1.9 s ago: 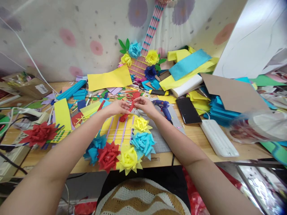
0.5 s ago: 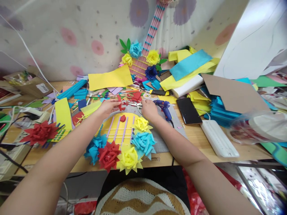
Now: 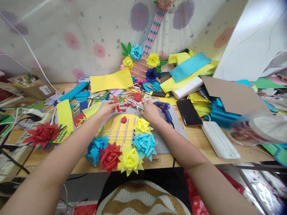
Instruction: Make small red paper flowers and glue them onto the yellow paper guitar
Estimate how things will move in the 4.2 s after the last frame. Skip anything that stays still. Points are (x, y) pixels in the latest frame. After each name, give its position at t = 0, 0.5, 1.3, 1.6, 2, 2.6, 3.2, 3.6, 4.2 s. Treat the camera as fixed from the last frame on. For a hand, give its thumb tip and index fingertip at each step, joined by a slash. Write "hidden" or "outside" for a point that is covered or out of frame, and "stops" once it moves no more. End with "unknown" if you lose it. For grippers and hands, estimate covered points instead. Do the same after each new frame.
left hand: (120, 104)/(117, 104) (121, 104)/(118, 105) (121, 102)/(117, 103) (121, 103)/(118, 104) (119, 103)/(116, 103) (120, 103)/(118, 104) (126, 108)/(120, 109) (123, 104)/(117, 107) (123, 101)/(119, 105)

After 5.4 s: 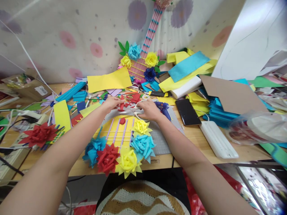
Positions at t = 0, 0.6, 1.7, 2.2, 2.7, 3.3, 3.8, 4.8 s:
yellow paper guitar with flowers: (116, 136) (116, 136) (116, 136) (116, 136) (116, 136) (116, 135) (121, 120) (119, 121)
small red paper strip: (122, 106) (120, 104) (106, 105) (105, 99) (112, 105) (110, 107) (113, 97) (126, 109)
left hand: (127, 101)/(122, 103) (125, 100)/(120, 102) (109, 104)/(104, 106) (110, 99)/(105, 105) (119, 103)/(116, 105) (114, 103)/(111, 103) (120, 97)/(115, 97) (129, 106)/(127, 107)
right hand: (138, 114)/(137, 109) (137, 113)/(139, 109) (139, 112)/(138, 109) (140, 111)/(139, 107) (140, 105)/(138, 104) (129, 115)/(129, 116) (129, 101)/(130, 101) (126, 105)/(127, 101)

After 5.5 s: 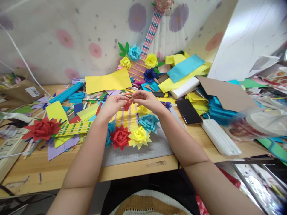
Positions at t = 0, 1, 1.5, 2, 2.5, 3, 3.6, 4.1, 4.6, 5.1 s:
yellow paper guitar with flowers: (122, 122) (122, 122) (122, 122) (122, 122) (122, 122) (122, 122) (122, 122) (122, 121) (116, 119) (118, 119)
small red paper strip: (127, 106) (129, 107) (130, 106) (129, 106) (129, 107) (129, 107) (129, 105) (122, 103) stops
left hand: (130, 101)/(130, 100) (130, 102)/(123, 98) (130, 103)/(121, 97) (130, 103)/(121, 97) (130, 103)/(121, 97) (130, 102)/(121, 97) (130, 104)/(122, 98) (125, 103)/(117, 97) (121, 103)/(113, 96) (123, 103)/(115, 97)
right hand: (133, 102)/(132, 100) (129, 104)/(133, 105) (129, 108)/(133, 104) (130, 111)/(133, 107) (129, 108)/(133, 103) (130, 110)/(133, 105) (133, 104)/(137, 101) (157, 109)/(153, 110) (148, 110)/(144, 109) (147, 105)/(144, 102)

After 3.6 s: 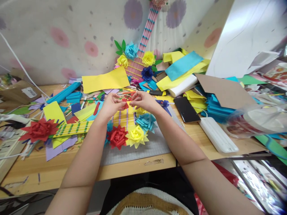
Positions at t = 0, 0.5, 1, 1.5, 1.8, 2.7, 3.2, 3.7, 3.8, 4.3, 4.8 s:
yellow paper guitar with flowers: (119, 121) (120, 121) (114, 119) stops
white-handled scissors: hidden hidden hidden hidden (145, 99) (130, 90) (132, 94) (135, 109) stops
small red paper strip: (126, 105) (118, 103) (115, 101) (117, 102) (117, 104) (127, 110) (124, 106) (120, 110) stops
left hand: (126, 103)/(119, 97) (121, 103)/(114, 97) (117, 103)/(110, 96) (120, 102)/(111, 96) (122, 103)/(114, 98) (130, 110)/(125, 101) (127, 107)/(120, 101) (123, 109)/(120, 104) stops
right hand: (130, 103)/(134, 100) (154, 108)/(151, 109) (145, 109)/(142, 108) (145, 104)/(141, 101) (152, 97)/(146, 90) (128, 106)/(129, 99) (131, 106)/(136, 98) (136, 120)/(140, 110) stops

